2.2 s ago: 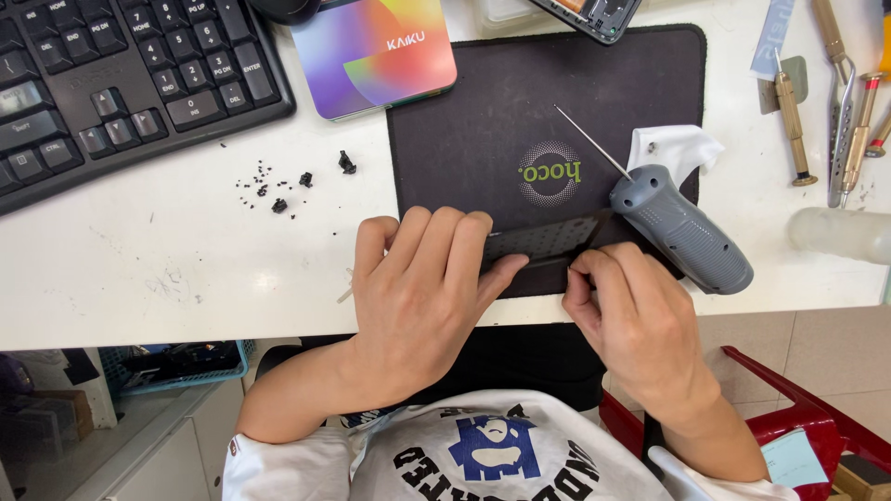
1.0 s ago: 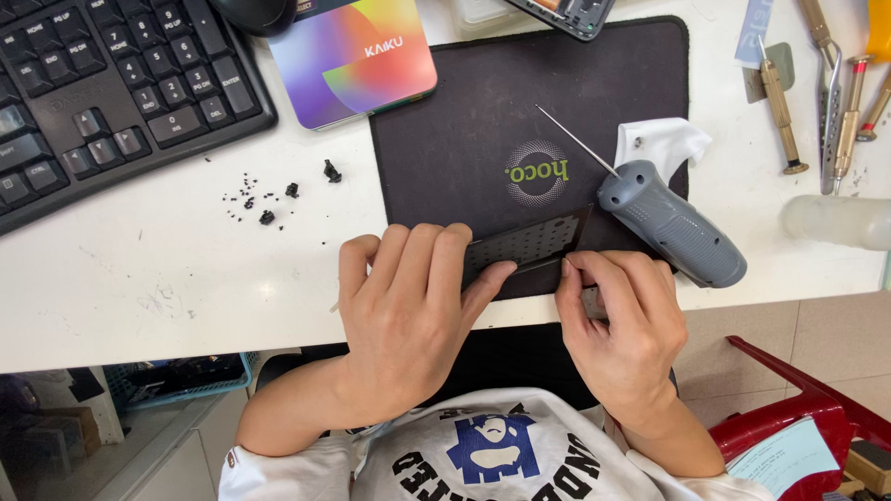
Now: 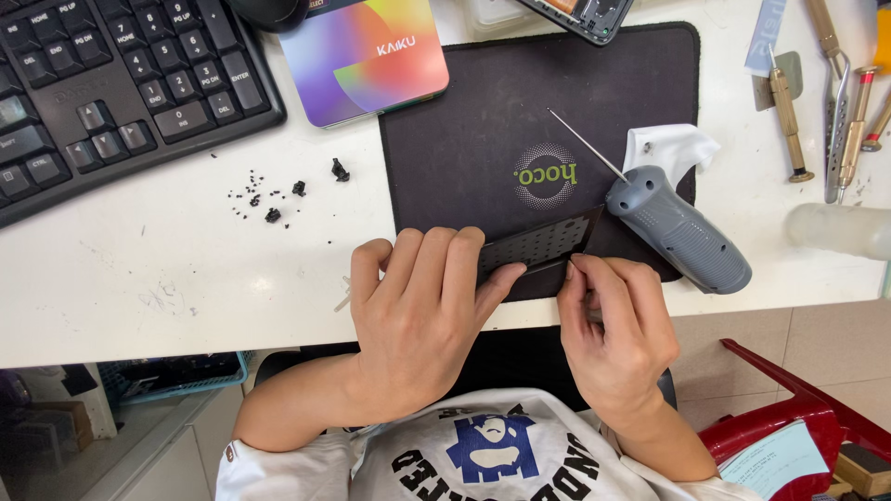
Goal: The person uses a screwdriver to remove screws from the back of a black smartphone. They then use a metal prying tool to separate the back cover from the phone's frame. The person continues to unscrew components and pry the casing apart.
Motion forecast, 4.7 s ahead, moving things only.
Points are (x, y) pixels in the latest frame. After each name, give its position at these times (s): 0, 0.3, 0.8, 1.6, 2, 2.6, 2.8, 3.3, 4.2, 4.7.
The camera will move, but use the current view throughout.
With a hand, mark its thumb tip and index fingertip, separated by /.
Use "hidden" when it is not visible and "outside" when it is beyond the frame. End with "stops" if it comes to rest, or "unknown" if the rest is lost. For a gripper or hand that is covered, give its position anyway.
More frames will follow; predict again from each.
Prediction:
black phone screen panel: (504, 253) (507, 255) (507, 252) (493, 239) stops
gray electric screwdriver tool: (677, 228) (677, 228) (677, 228) (746, 275) (714, 344) (682, 341) stops
left hand: (516, 261)/(471, 238) (516, 268)/(475, 240) (513, 260)/(471, 239) (514, 258)/(461, 221) (508, 256)/(454, 232) stops
right hand: (574, 265)/(581, 258) (573, 268)/(582, 258) (584, 265)/(594, 257) (700, 272)/(759, 232) (681, 346)/(716, 297) (655, 351)/(687, 304) (653, 358)/(682, 308) (655, 350)/(686, 306) stops

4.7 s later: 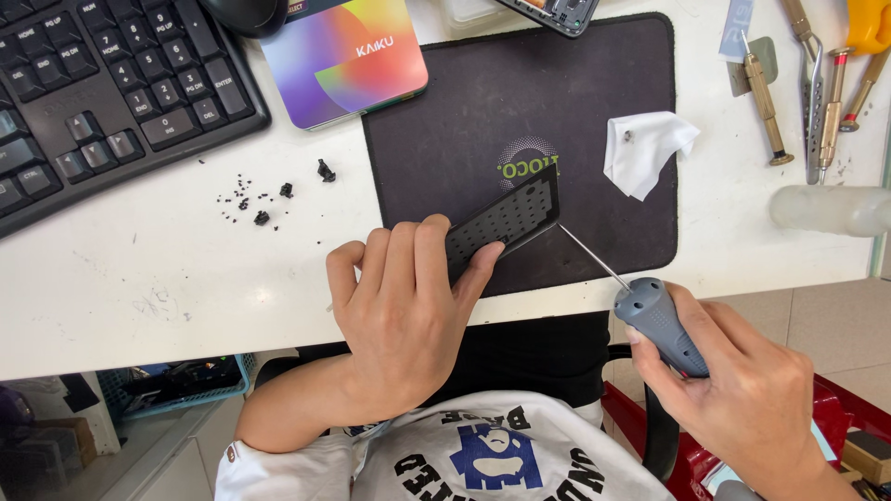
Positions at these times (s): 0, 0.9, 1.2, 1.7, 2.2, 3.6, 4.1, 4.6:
black phone screen panel: (476, 237) (479, 235) (478, 235) (480, 235) (477, 234) (480, 242) (547, 330) (735, 445)
gray electric screwdriver tool: (667, 331) (658, 332) (658, 332) (661, 330) (659, 328) (711, 211) stops
left hand: (498, 244)/(439, 228) (500, 244)/(440, 227) (499, 244)/(441, 228) (500, 243)/(442, 227) (498, 244)/(439, 227) (498, 261)/(452, 204) (550, 349)/(516, 297) (732, 471)/(724, 407)
right hand: (645, 336)/(673, 292) (638, 339)/(661, 295) (637, 340)/(663, 295) (641, 336)/(667, 292) (637, 337)/(664, 293) (805, 41)/outside outside (765, 192)/(766, 182)

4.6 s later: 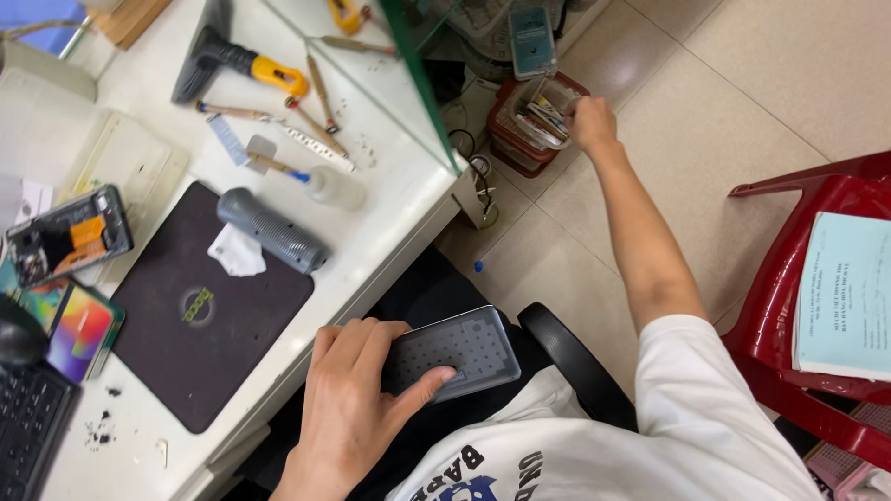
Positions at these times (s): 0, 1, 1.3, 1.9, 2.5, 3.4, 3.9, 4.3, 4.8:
black phone screen panel: (437, 359) (306, 331) (273, 351) (245, 355) (239, 352) (246, 355) stops
silver metal prying knife: hidden hidden hidden (535, 323) (362, 278) (373, 289) stops
left hand: (447, 379)/(406, 339) (313, 342)/(266, 328) (286, 357)/(246, 339) (263, 361)/(217, 345) (251, 359)/(210, 352) (257, 355)/(221, 358) stops
right hand: (569, 119)/(566, 112) (603, 99)/(607, 87) (621, 139)/(623, 128) (480, 301)/(476, 293) (351, 308)/(350, 251) (362, 312)/(368, 268) (364, 311)/(364, 272) (360, 313)/(364, 277) (358, 307)/(362, 272)

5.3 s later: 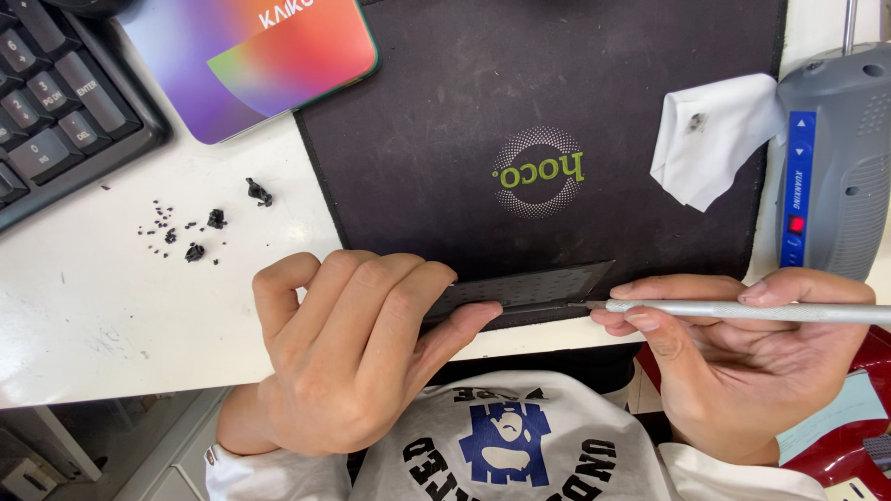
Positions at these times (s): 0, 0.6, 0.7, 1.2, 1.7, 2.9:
black phone screen panel: (484, 296) (473, 286) (472, 286) (475, 287) (474, 288) (462, 281)
silver metal prying knife: (742, 310) (745, 319) (740, 319) (735, 317) (732, 304) (648, 176)
left hand: (492, 306)/(438, 279) (478, 297)/(419, 272) (480, 296)/(421, 271) (482, 300)/(424, 276) (481, 298)/(422, 272) (473, 293)/(413, 257)
right hand: (655, 293)/(738, 282) (664, 293)/(762, 288) (658, 295)/(751, 286) (650, 292)/(742, 280) (652, 285)/(731, 278) (645, 239)/(672, 179)

